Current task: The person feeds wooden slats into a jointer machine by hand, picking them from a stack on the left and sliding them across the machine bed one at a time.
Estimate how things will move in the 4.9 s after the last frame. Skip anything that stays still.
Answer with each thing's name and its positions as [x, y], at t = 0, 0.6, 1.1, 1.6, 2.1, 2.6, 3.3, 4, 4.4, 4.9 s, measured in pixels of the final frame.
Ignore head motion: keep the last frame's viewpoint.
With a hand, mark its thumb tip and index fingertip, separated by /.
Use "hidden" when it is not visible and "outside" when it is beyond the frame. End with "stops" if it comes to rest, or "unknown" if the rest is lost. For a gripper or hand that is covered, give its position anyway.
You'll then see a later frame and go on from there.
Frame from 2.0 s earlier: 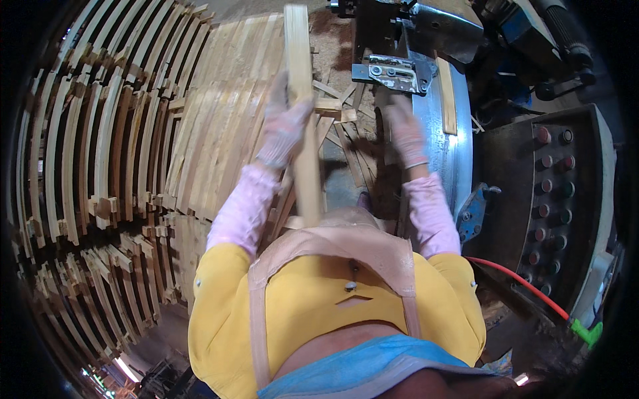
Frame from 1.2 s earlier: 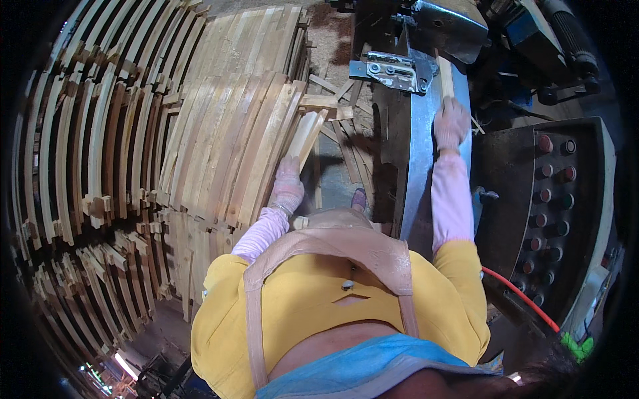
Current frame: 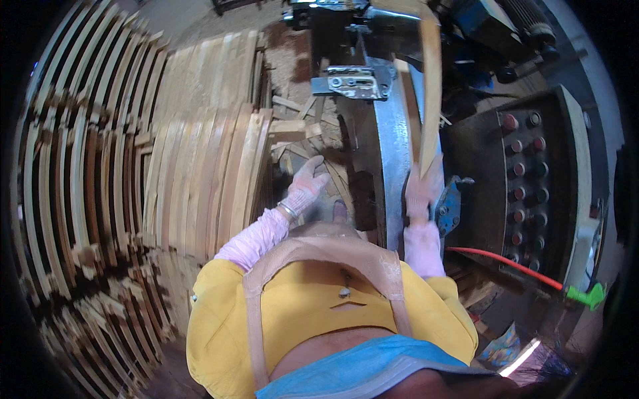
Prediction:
pair of wooden slats: [427, 115] [414, 148] [414, 104] [406, 79] hidden hidden hidden hidden hidden hidden
pair of wooden slats: [249, 172] [252, 162] [245, 158] [379, 120] [423, 93] [411, 146] [408, 94] hidden hidden hidden
pair of wooden slats: hidden hidden hidden [233, 171] [233, 171] [235, 161] [270, 109] [432, 105] [412, 123] [415, 115]
left hand: [329, 177]/[320, 158] [257, 190]/[242, 166] [255, 158]/[237, 135] [361, 136]/[350, 104] [299, 162]/[290, 147] [248, 182]/[227, 155] [287, 101]/[284, 103] [306, 156]/[298, 146] [263, 161]/[244, 138] [231, 182]/[213, 161]
right hand: [416, 168]/[439, 158] [409, 224]/[423, 212] [412, 143]/[417, 135] [370, 209]/[395, 186] [414, 141]/[436, 132] [408, 224]/[424, 214] [330, 163]/[338, 132] [415, 156]/[432, 148] [409, 185]/[423, 174] [412, 164]/[421, 155]

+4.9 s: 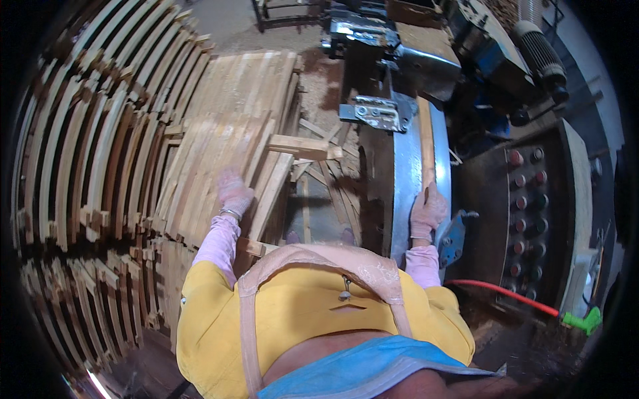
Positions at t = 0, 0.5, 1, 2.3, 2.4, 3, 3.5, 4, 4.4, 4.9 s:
pair of wooden slats: [427, 147] [430, 125] hidden hidden hidden hidden hidden hidden hidden hidden
pair of wooden slats: [240, 175] [341, 103] [436, 157] [430, 137] [430, 137] hidden hidden hidden hidden hidden
pair of wooden slats: hidden [227, 178] [227, 178] [291, 115] [324, 101] [438, 142] [423, 177] [427, 149] [426, 127] hidden
pair of wooden slats: hidden hidden hidden hidden [214, 183] [214, 183] [222, 171] [236, 153] [338, 107] [432, 167]
left hand: [249, 190]/[236, 167] [353, 119]/[346, 110] [323, 182]/[322, 179] [303, 127]/[294, 118] [341, 117]/[335, 107] [326, 172]/[326, 167] [239, 173]/[218, 156] [241, 168]/[227, 159] [356, 116]/[357, 113] [310, 178]/[310, 176]
right hand: [422, 194]/[431, 187] [348, 202]/[371, 166] [415, 224]/[439, 216] [388, 161]/[398, 149] [355, 180]/[371, 153] [423, 198]/[441, 189] [412, 250]/[426, 241] [418, 190]/[425, 182] [354, 195]/[372, 168] [418, 229]/[435, 219]

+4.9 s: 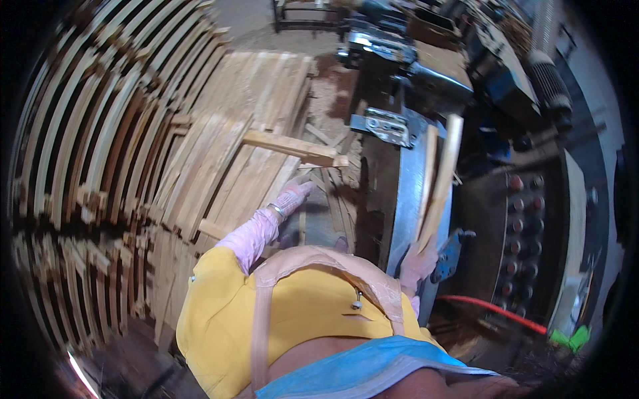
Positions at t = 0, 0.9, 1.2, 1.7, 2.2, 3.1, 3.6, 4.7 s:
pair of wooden slats: [436, 185] [430, 185] [433, 157] [417, 128] hidden hidden hidden hidden
wooden slat: hidden [187, 162] [193, 168] [364, 147] [438, 158] hidden hidden hidden
wooden slat: hidden hidden hidden hidden [187, 175] [428, 180] [427, 140] hidden
wooden slat: hidden hidden hidden hidden hidden [345, 172] [350, 151] [432, 135]
pair of wooden slats: hidden hidden hidden hidden hidden [230, 185] [230, 185] [339, 144]
left hand: [314, 184]/[314, 182] [203, 149]/[188, 150] [208, 154]/[202, 151] [223, 135]/[213, 123] [191, 174]/[176, 166] [340, 169]/[345, 175] [345, 171]/[339, 162] [352, 143]/[345, 143]
right hand: [415, 243]/[433, 235] [421, 244]/[440, 238] [428, 191]/[438, 186] [374, 195]/[381, 182] [432, 193]/[440, 189] [420, 228]/[427, 221] [362, 188]/[360, 183] [347, 195]/[365, 171]

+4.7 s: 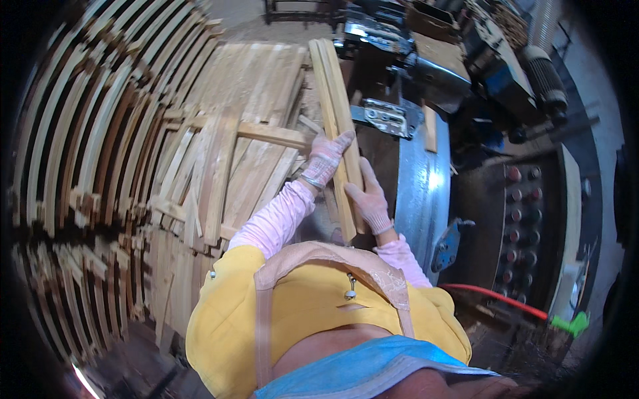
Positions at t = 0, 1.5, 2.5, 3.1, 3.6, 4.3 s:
pair of wooden slats: [337, 137] [427, 147] [427, 146] [427, 118] hidden hidden
wooden slat: [220, 175] [220, 162] [300, 160] [398, 161] [430, 132] hidden
wooden slat: hidden hidden [210, 176] [210, 176] [228, 144] [428, 174]
left hand: [351, 135]/[343, 135] [225, 180]/[210, 161] [311, 161]/[306, 171] [279, 150]/[258, 133] [231, 162]/[219, 144] [313, 143]/[313, 147]
right hand: [347, 188]/[363, 163] [424, 182]/[429, 168] [423, 183]/[430, 171] [397, 193]/[400, 184] [428, 145]/[431, 142] [422, 218]/[430, 209]

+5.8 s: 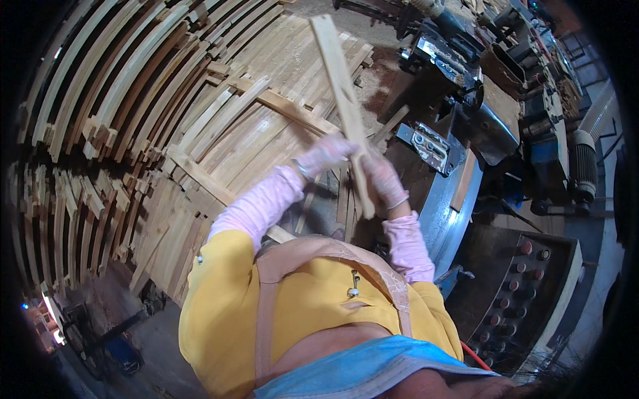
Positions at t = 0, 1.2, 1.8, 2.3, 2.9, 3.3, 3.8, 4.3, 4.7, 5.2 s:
wooden slat: [344, 115] [469, 164] hidden hidden hidden hidden hidden hidden hidden hidden
wooden slat: [226, 120] [441, 155] [470, 163] hidden hidden hidden hidden hidden hidden hidden
wooden slat: hidden hidden [280, 142] [442, 212] [467, 189] [467, 189] hidden hidden hidden hidden
wooden slat: hidden hidden [260, 116] [270, 123] [308, 121] [462, 179] outside outside hidden hidden
wooden slat: [208, 182] [208, 182] [208, 182] [208, 182] [208, 182] [241, 204] [293, 154] [425, 227] [447, 247] [467, 188]
wooden slat: hidden hidden hidden hidden hidden hidden hidden hidden [383, 198] [365, 172]
left hand: [354, 147]/[355, 141] [364, 128]/[358, 113] [284, 140]/[263, 123] [322, 146]/[298, 125] [316, 155]/[308, 136] [248, 224]/[260, 199] [265, 158]/[270, 141] [427, 166]/[428, 165] [383, 149]/[382, 151] [341, 122]/[350, 123]
right hand: [367, 163]/[367, 154] [415, 198]/[419, 194] [452, 173]/[459, 172] [424, 240]/[440, 229] [418, 156]/[423, 147] [419, 231]/[449, 219] [443, 395]/outside [405, 255]/[432, 242] [414, 270]/[430, 263] [361, 189]/[361, 176]

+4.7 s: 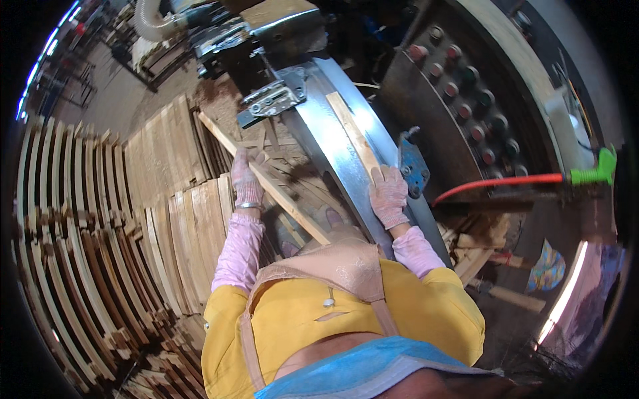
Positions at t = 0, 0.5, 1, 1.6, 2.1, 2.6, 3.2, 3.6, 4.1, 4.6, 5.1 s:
wooden slat: [356, 142] [316, 88] hidden hidden hidden hidden hidden hidden hidden hidden hidden
wooden slat: [265, 180] [226, 186] [337, 109] [304, 78] hidden hidden hidden hidden hidden hidden hidden
wooden slat: hidden hidden [236, 219] [247, 143] [326, 94] [303, 79] hidden hidden hidden hidden hidden
wooden slat: hidden hidden [225, 223] [244, 168] [233, 197] [237, 168] [319, 82] [309, 82] hidden hidden hidden
wooden slat: hidden hidden hidden hidden hidden [216, 236] [214, 223] [219, 159] [331, 100] [312, 83] hidden
wooden slat: hidden hidden hidden hidden hidden [207, 241] [205, 230] [231, 191] [226, 203] [221, 177] [329, 98]
left hand: [240, 149]/[246, 148] [198, 172]/[208, 162] [244, 244]/[226, 233] [249, 156]/[250, 159] [230, 184]/[235, 188] [236, 163]/[237, 160] [230, 242]/[211, 233] [234, 161]/[238, 164] [236, 189]/[238, 192] [230, 163]/[238, 166] [228, 247]/[208, 238]
right hand: [372, 183]/[377, 163] [254, 190]/[250, 180] [367, 153]/[364, 140] [266, 169]/[265, 161] [352, 129]/[352, 118] [269, 185]/[265, 177] [338, 108]/[336, 100] [257, 178]/[250, 165] [360, 142]/[357, 127] [260, 193]/[257, 184] [359, 135]/[357, 121]

